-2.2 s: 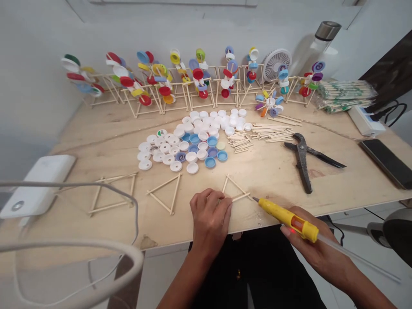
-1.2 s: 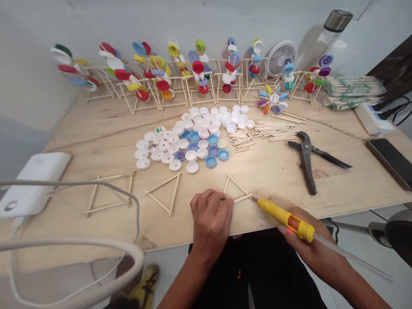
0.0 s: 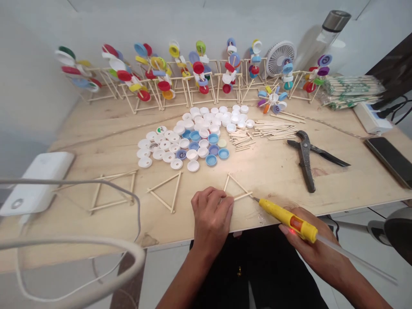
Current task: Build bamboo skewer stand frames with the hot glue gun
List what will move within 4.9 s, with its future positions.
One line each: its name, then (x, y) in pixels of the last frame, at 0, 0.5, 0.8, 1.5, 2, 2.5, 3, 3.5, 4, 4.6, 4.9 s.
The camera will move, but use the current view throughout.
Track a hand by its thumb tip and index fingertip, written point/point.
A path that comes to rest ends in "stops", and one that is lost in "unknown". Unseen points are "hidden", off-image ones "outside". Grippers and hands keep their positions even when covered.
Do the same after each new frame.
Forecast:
yellow hot glue gun: (290, 220) (306, 227) (304, 228) (276, 235) (257, 231) (249, 228) stops
left hand: (230, 202)/(234, 204) (232, 204)/(236, 206) (232, 204)/(236, 206) (215, 211)/(221, 210) (216, 205)/(221, 204) (215, 199)/(227, 199) (215, 199)/(226, 198) (220, 195)/(227, 197) stops
right hand: (282, 227)/(291, 234) (294, 233)/(288, 220) (293, 234)/(287, 221) (269, 242)/(278, 249) (253, 237)/(263, 243) (247, 233)/(258, 241) stops

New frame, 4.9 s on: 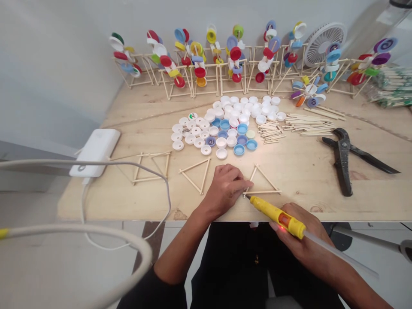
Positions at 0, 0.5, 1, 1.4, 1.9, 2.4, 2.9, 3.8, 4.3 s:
yellow hot glue gun: (279, 216) (334, 225) outside (380, 166) (365, 164) (375, 170) stops
left hand: (248, 184)/(254, 187) (245, 183)/(254, 184) (242, 196)/(250, 188) (243, 196)/(250, 189) (239, 196)/(248, 190) (243, 189)/(250, 186) (255, 180)/(247, 187) (253, 179)/(247, 186) (245, 189)/(245, 192)
right hand: (273, 222)/(288, 233) (313, 233)/(307, 226) (396, 202)/(411, 187) (382, 172)/(380, 165) (368, 173)/(372, 160) (278, 197)/(272, 194) (265, 192)/(265, 194) (267, 192)/(266, 196) (293, 191)/(289, 191)

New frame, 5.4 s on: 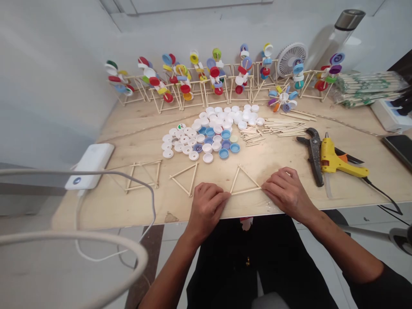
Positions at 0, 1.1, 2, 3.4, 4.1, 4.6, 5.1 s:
left hand: (226, 197)/(230, 199) (218, 205)/(226, 198) (221, 207)/(231, 195) (238, 173)/(239, 178) (233, 191)/(232, 198) (234, 197)/(236, 199) (231, 198)/(235, 197)
right hand: (267, 188)/(264, 192) (272, 195)/(265, 190) (271, 196)/(262, 192) (286, 202)/(278, 195) (292, 170)/(294, 174) (287, 133)/(285, 137) (281, 132)/(279, 137)

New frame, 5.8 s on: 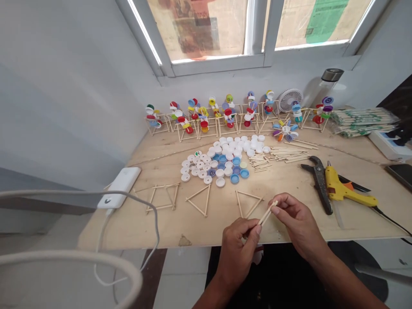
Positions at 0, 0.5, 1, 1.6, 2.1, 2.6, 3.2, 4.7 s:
short bamboo skewers: (265, 215) (269, 221) (263, 230) (257, 235) (254, 227) (256, 231) (242, 234) (236, 229)
left hand: (260, 227)/(266, 228) (269, 236)/(270, 249) (258, 244)/(258, 253) (251, 247)/(248, 256) (242, 233)/(248, 237) (238, 233)/(247, 233) (226, 240)/(231, 232) (221, 230)/(221, 233)
right hand: (271, 207)/(272, 207) (270, 214)/(270, 218) (268, 223)/(264, 219) (268, 228)/(267, 231) (270, 224)/(270, 230) (271, 236)/(267, 242) (258, 239)/(256, 248) (252, 236)/(250, 241)

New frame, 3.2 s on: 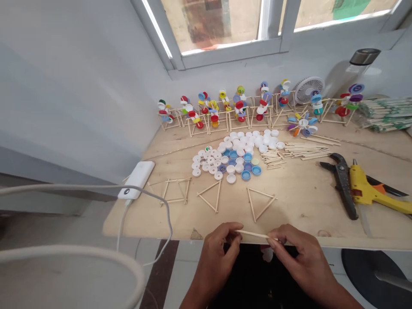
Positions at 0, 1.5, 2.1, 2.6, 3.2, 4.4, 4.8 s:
yellow hot glue gun: (366, 191) (366, 191) (366, 191) (366, 191) (366, 191) (360, 187) (375, 191)
short bamboo skewers: (254, 234) (248, 229) (248, 235) (249, 240) (276, 204) (254, 203) (254, 203)
left hand: (238, 238)/(243, 231) (232, 228)/(232, 230) (239, 229)/(241, 229) (238, 235)/(240, 238) (219, 249)/(218, 259) (254, 211)/(253, 206) (258, 208)/(258, 207)
right hand: (272, 241)/(270, 250) (266, 237)/(264, 242) (268, 250)/(263, 249) (270, 256)/(264, 259) (295, 217)/(292, 217) (379, 201)/(368, 185) (357, 203)/(354, 193)

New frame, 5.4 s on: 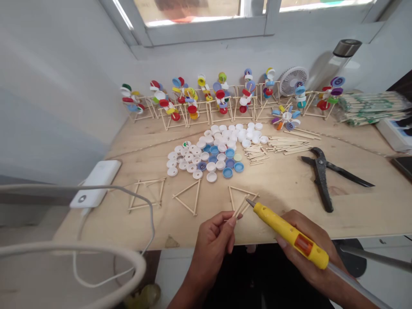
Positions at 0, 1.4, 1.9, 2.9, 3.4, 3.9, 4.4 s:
yellow hot glue gun: (291, 234) (286, 235) (289, 237) (305, 225) (349, 182) (342, 184) (345, 188)
short bamboo skewers: (238, 210) (237, 211) (238, 211) (235, 210) (234, 209) (234, 212) (227, 217)
left hand: (238, 216)/(244, 215) (236, 218)/(241, 217) (235, 219)/(240, 217) (236, 218)/(239, 216) (233, 219)/(235, 214) (233, 221)/(238, 217) (228, 226)/(230, 220)
right hand: (281, 239)/(280, 240) (278, 237)/(281, 242) (280, 237)/(285, 244) (293, 226)/(297, 230) (351, 190)/(347, 180) (352, 198)/(349, 180) (264, 202)/(258, 195)

